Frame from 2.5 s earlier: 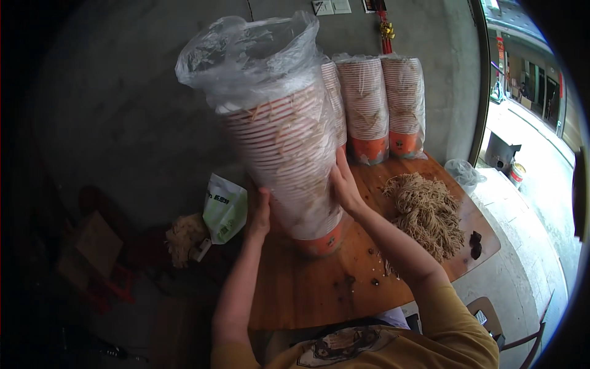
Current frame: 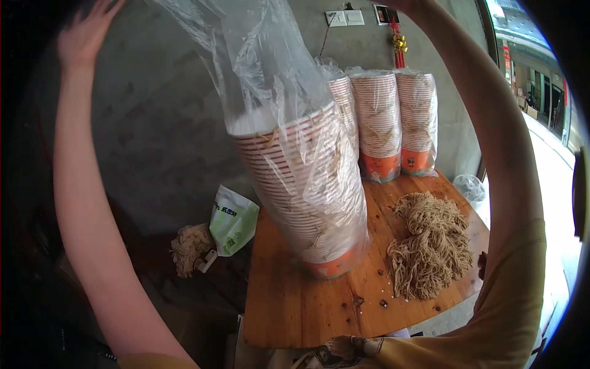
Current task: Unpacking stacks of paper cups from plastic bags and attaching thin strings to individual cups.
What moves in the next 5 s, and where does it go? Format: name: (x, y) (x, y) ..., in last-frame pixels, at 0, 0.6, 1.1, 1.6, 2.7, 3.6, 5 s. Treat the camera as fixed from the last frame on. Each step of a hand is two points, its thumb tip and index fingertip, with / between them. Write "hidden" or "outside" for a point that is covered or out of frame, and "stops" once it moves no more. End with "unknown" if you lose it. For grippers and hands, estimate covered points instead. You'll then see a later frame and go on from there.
right hand: outside (249, 63)/(246, 62) (264, 45)/(259, 54) (234, 73)/(243, 52) (182, 123)/(200, 108) (249, 21)/(242, 42) outside

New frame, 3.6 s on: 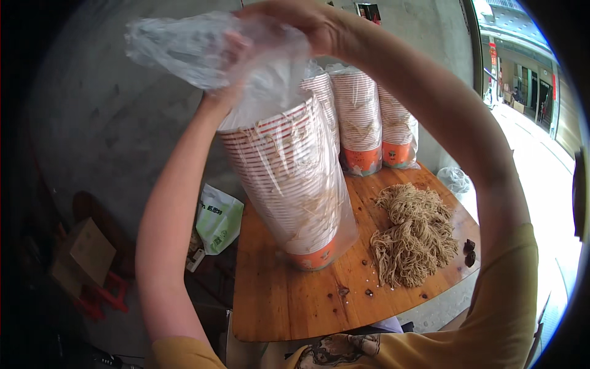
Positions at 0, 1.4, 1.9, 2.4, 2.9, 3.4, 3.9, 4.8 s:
left hand: (251, 62)/(253, 46) (253, 18)/(261, 19) (266, 26)/(273, 29) (263, 14)/(255, 36) (261, 53)/(269, 71) (244, 69)/(239, 60) (247, 64)/(250, 57) (253, 53)/(258, 61)
right hand: (235, 20)/(227, 40) outside (261, 29)/outside (315, 31)/(312, 20) (241, 40)/(247, 99) (230, 71)/(216, 52) (220, 74)/(209, 35) (284, 91)/(282, 87)

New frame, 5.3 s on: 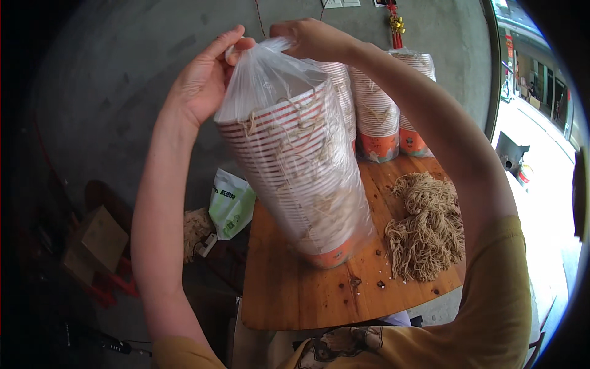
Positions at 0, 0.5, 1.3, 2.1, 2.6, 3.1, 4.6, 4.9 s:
bagged stack of paper cups with strings: (297, 173) (308, 169) (304, 175) (309, 174) (310, 174) (309, 173) (306, 176) (304, 176)
left hand: (234, 31)/(243, 43) (276, 66)/(283, 75) (222, 57)/(251, 51) (273, 64)/(272, 67) (272, 73)/(274, 71) (273, 72)/(272, 73) (229, 56)/(251, 58) (232, 54)/(250, 48)
right hand: (279, 57)/(273, 43) (306, 66)/(295, 54) (273, 70)/(270, 67) (278, 41)/(280, 33) (282, 77)/(277, 62) (278, 67)/(277, 62) (272, 60)/(276, 59) (265, 70)/(271, 67)

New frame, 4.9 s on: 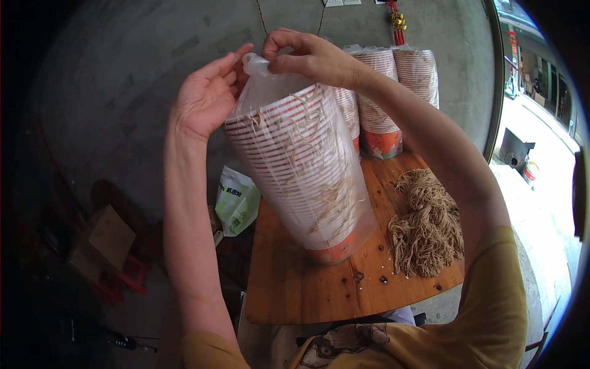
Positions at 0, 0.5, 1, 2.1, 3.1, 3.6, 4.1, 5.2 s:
bagged stack of paper cups with strings: (302, 171) (300, 171) (300, 173) (311, 167) (253, 125) (279, 117) (284, 116) (285, 143)
left hand: (231, 55)/(249, 49) (241, 41)/(241, 30) (237, 38)/(231, 29) (200, 96)/(211, 80) (262, 185)/(244, 166) (283, 156)/(262, 139) (289, 152)/(268, 140) (264, 353)/(254, 353)
right hand: (264, 70)/(269, 67) (250, 67)/(257, 65) (250, 57)/(250, 59) (322, 112)/(313, 66) (280, 177)/(293, 125) (293, 153)/(306, 118) (300, 169)/(310, 141) (293, 255)/(283, 243)

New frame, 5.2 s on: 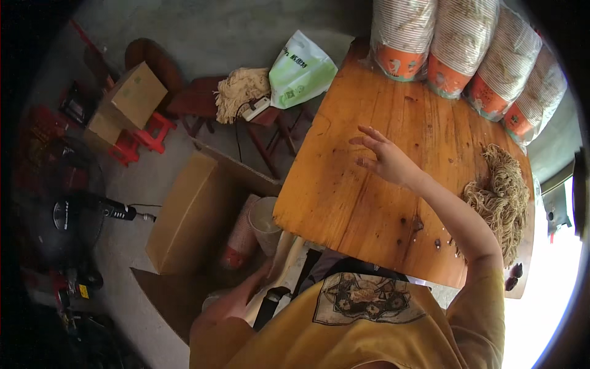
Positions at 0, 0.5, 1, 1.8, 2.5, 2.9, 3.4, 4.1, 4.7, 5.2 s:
bagged stack of paper cups without strings: (266, 227) (251, 230) (233, 232) (170, 16) (435, 43) (463, 51) (480, 142) (436, 170) (447, 178) (441, 179)
left hand: (268, 250)/(257, 245) (253, 242)/(248, 238) (224, 234)/(222, 232) unknown
right hand: (359, 161)/(353, 142) (335, 177)/(332, 161) (357, 173)/(355, 159) (350, 124)/(342, 112) (431, 143)/(422, 139) (521, 45)/(489, 33) (498, 153)/(483, 134) (431, 267)/(455, 247) (441, 290)/(448, 283) (451, 286)/(451, 283)

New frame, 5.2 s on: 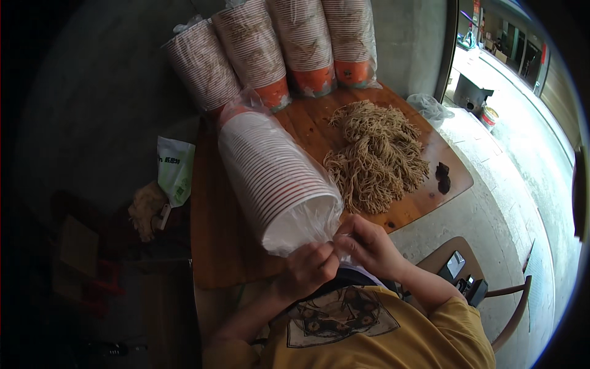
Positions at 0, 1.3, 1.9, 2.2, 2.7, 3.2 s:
bagged stack of paper cups without strings: (272, 175) (274, 178) (271, 180) (268, 188) (263, 181) (258, 184)
left hand: (333, 261)/(336, 256) (340, 281)/(353, 266) (276, 294)/(273, 285) (341, 267)/(350, 257) (253, 301)/(257, 295) (194, 210)/(196, 201)
right hand: (339, 241)/(341, 239) (334, 214)/(333, 222) (344, 175)/(336, 187) (341, 174)/(330, 182) (343, 166)/(342, 178) (358, 131)/(349, 149)

